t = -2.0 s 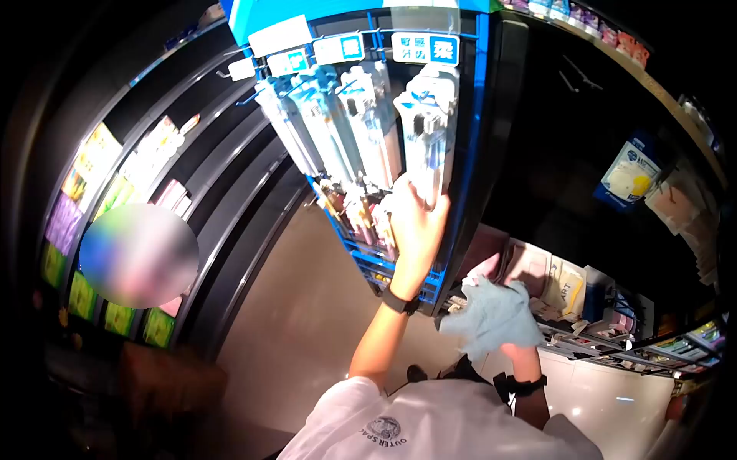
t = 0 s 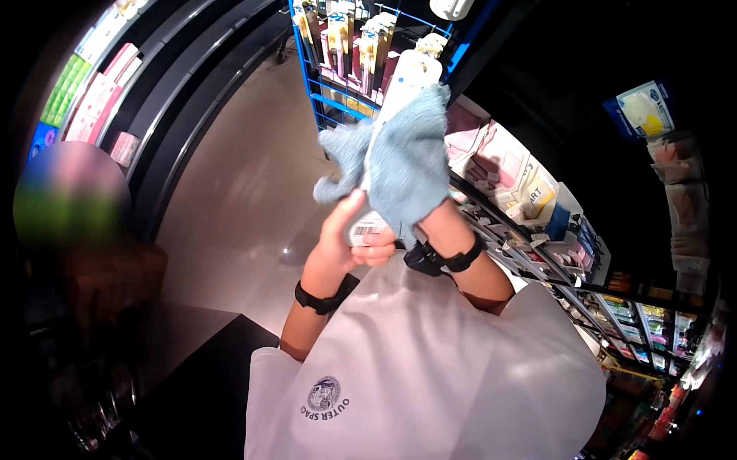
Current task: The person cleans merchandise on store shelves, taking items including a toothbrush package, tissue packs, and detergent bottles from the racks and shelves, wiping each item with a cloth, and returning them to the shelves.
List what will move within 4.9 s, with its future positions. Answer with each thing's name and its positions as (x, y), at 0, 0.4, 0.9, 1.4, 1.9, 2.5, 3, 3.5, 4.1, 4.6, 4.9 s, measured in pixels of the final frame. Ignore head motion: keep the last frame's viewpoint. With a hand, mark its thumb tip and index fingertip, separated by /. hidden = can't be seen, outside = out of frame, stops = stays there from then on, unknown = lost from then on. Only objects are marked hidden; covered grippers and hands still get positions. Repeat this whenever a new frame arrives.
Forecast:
light blue cleaning cloth: (403, 161) (436, 161) (389, 218) (405, 237) (494, 144) (503, 121) (437, 144) (488, 145) (436, 192) (413, 175) (422, 146)
white toothbrush package: (394, 138) (420, 164) (359, 229) (319, 196) (422, 166) (438, 168) (420, 121) (407, 150) (425, 142) (415, 141) (418, 141)
left hand: (357, 194)/(392, 218) (389, 201)/(400, 235) (327, 170)/(367, 179) (219, 148)/(262, 144) (347, 170)/(383, 165) (398, 190)/(408, 192) (390, 175)/(397, 176) (361, 160)/(362, 157) (411, 146)/(401, 125) (407, 181)/(408, 185) (394, 187)/(390, 194)
right hand: (387, 144)/(389, 118) (427, 142)/(417, 128) (357, 218)/(346, 192) (392, 236)/(383, 218) (507, 130)/(473, 108) (491, 144)/(486, 129) (435, 137)/(413, 135) (502, 126)/(488, 108) (437, 156)/(428, 143) (431, 135)/(422, 125) (448, 110)/(433, 102)

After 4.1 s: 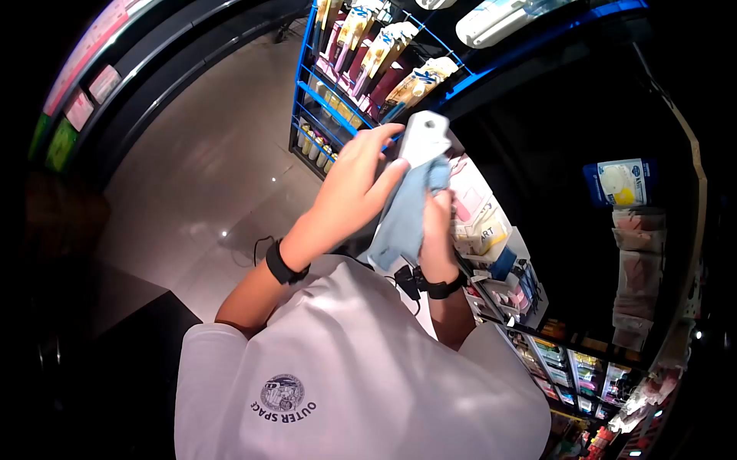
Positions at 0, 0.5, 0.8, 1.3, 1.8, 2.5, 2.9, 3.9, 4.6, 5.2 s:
light blue cleaning cloth: (405, 213) (387, 190) (404, 164) (387, 156) (420, 165) (401, 178) (378, 194) (238, 31) outside outside
white toothbrush package: (412, 161) (403, 157) (406, 159) (419, 132) (483, 62) outside outside hidden hidden hidden
left hand: (399, 161)/(395, 137) (382, 195)/(380, 199) (367, 198)/(360, 204) (363, 186)/(370, 187) (418, 107)/(434, 94) (493, 29)/outside (524, 46)/outside unknown
right hand: (417, 177)/(411, 162) (418, 155)/(411, 143) (441, 136)/(429, 124) (413, 139)/(405, 130) (456, 142)/(443, 121) (438, 167)/(425, 161) (411, 153)/(400, 143) (256, 17)/(259, 29) outside outside

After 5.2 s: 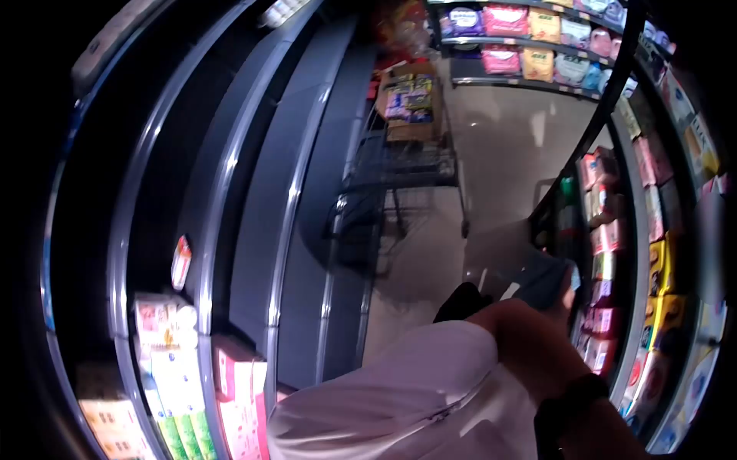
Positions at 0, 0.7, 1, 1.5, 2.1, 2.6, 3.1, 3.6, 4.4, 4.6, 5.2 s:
light blue cleaning cloth: (539, 279) (509, 67) (461, 35) (498, 9) (548, 12) (580, 20) (640, 51) (677, 84) hidden hidden hidden
left hand: (603, 456)/(634, 432) (514, 19)/(519, 14) (466, 44)/(457, 40) (495, 10)/(493, 12) (546, 2)/(543, 4) (579, 18)/(582, 22) (612, 41)/(611, 45) (649, 65)/(646, 65) unknown
right hand: (564, 276)/(552, 268) (531, 60)/(514, 63) (467, 30)/(462, 37) (501, 5)/(495, 10) (540, 13)/(541, 18) (573, 20)/(572, 20) (636, 44)/(637, 44) (676, 79)/(678, 81) unknown

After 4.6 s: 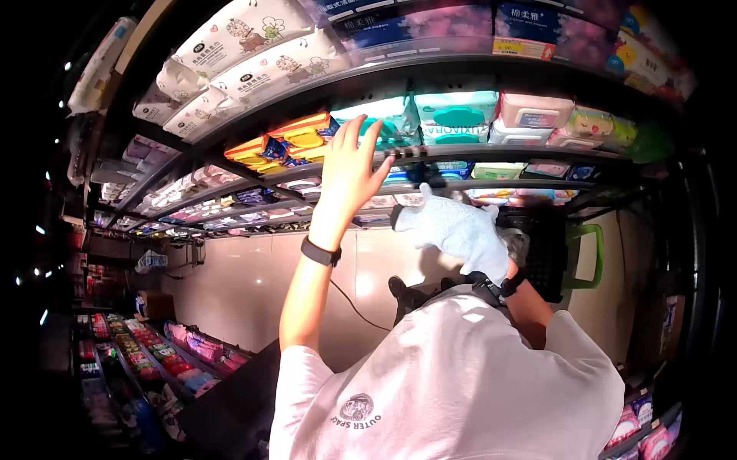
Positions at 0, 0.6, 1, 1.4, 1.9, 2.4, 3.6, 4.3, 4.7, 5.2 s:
light blue cleaning cloth: (456, 231) (474, 236) (497, 255) (503, 259) (483, 229) (502, 253) (466, 268) (449, 249) (448, 246) (362, 223)
teal wet wipes pack: (378, 117) (397, 117) (392, 117) (407, 158) (422, 245) (456, 243) (388, 220) (401, 238) (371, 239) (305, 225)
left hand: (388, 157)/(379, 123) (385, 134)/(389, 101) (373, 142)/(394, 99) (394, 192)/(392, 146) (408, 258)/(406, 208) (435, 230)/(441, 218) (353, 215)/(385, 186) (371, 233)/(388, 212) (329, 228)/(352, 208) (302, 243)/(277, 182)
right hand: (451, 218)/(439, 211) (445, 232)/(442, 219) (464, 248)/(465, 243) (483, 245)/(478, 228) (459, 243)/(454, 223) (479, 246)/(466, 236) (425, 273)/(435, 219) (416, 251)/(417, 204) (418, 277)/(411, 240) (344, 248)/(336, 216)

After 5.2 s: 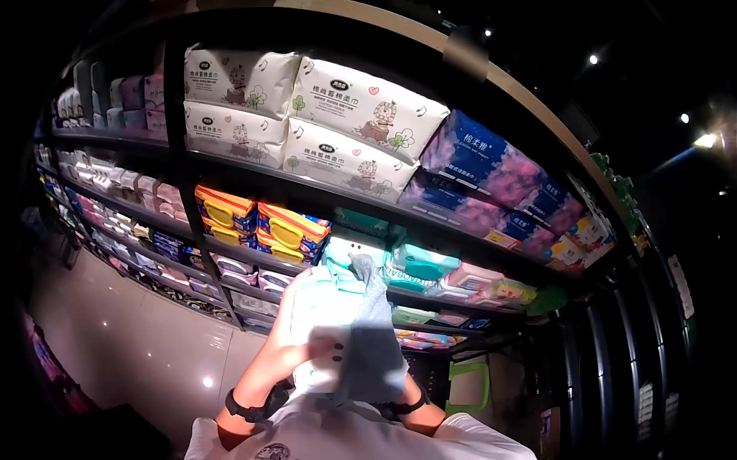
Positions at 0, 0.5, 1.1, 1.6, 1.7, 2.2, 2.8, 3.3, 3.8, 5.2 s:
light blue cleaning cloth: (373, 339) (341, 317) (356, 333) (346, 319) (316, 343) (290, 333) (294, 328) (336, 328) (329, 320) (434, 332)
teal wet wipes pack: (330, 328) (289, 286) (303, 299) (300, 329) (288, 329) (275, 312) (267, 307) (309, 308) (319, 287) (394, 254)
left hand: (335, 345)/(311, 273) (275, 277)/(297, 270) (294, 299)/(303, 284) (282, 323)/(295, 314) (272, 322)/(291, 314) (267, 325)/(285, 314) (243, 315)/(269, 308) (301, 289)/(295, 271) (326, 304)/(327, 282) (372, 259)/(403, 235)
right hand: (344, 358)/(345, 327) (322, 337)/(317, 288) (323, 327)/(324, 278) (316, 333)/(306, 281) (313, 339)/(304, 287) (310, 332)/(301, 299) (312, 320)/(305, 286) (355, 308)/(337, 302) (340, 340)/(342, 316) (443, 336)/(433, 326)

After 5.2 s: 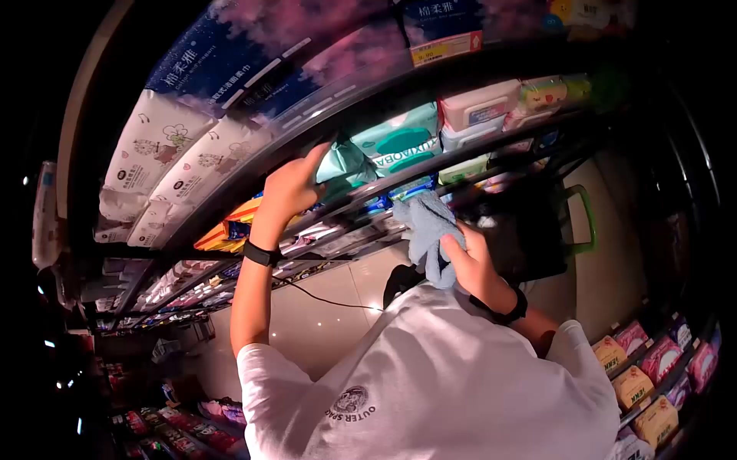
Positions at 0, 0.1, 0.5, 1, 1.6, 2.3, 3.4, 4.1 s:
light blue cleaning cloth: (430, 233) (432, 232) (457, 212) (445, 212) (452, 190) (436, 206) (423, 204) (449, 221)
teal wet wipes pack: (342, 162) (336, 162) (337, 156) (343, 157) (326, 156) stops
left hand: (324, 187)/(330, 139) (322, 185)/(325, 138) (330, 177)/(318, 143) (349, 158)/(331, 122) (414, 203)/(407, 194) (439, 214)/(432, 202) (463, 260)/(454, 250) (275, 1)/outside
right hand: (442, 235)/(428, 224) (445, 230)/(428, 219) (504, 179)/(477, 165) (476, 180)/(446, 174) (477, 175)/(452, 161) (406, 226)/(407, 205) (427, 215)/(418, 188) (448, 182)/(421, 181)

